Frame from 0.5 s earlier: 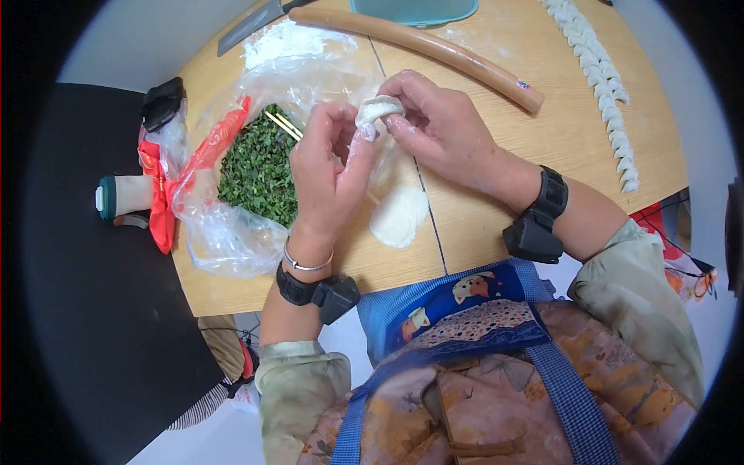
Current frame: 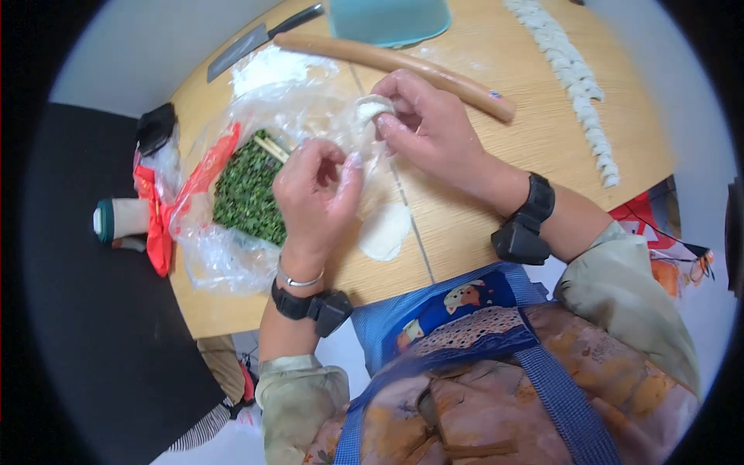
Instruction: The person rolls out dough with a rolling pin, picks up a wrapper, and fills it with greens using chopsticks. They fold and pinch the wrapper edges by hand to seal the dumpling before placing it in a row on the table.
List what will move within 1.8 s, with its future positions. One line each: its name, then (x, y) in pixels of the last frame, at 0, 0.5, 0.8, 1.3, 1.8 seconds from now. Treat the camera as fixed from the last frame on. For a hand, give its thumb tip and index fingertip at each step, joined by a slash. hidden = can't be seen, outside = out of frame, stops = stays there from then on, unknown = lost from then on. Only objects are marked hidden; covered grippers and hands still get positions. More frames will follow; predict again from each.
folded white dumpling: (373, 108) (615, 96) (606, 104) (599, 104) (599, 105)
left hand: (355, 159)/(343, 162) (357, 166)/(353, 167) (360, 166)/(357, 166) (366, 171)/(365, 168) (369, 171)/(367, 169)
right hand: (382, 124)/(377, 105) (612, 102)/(612, 92) (610, 109)/(610, 101) stops

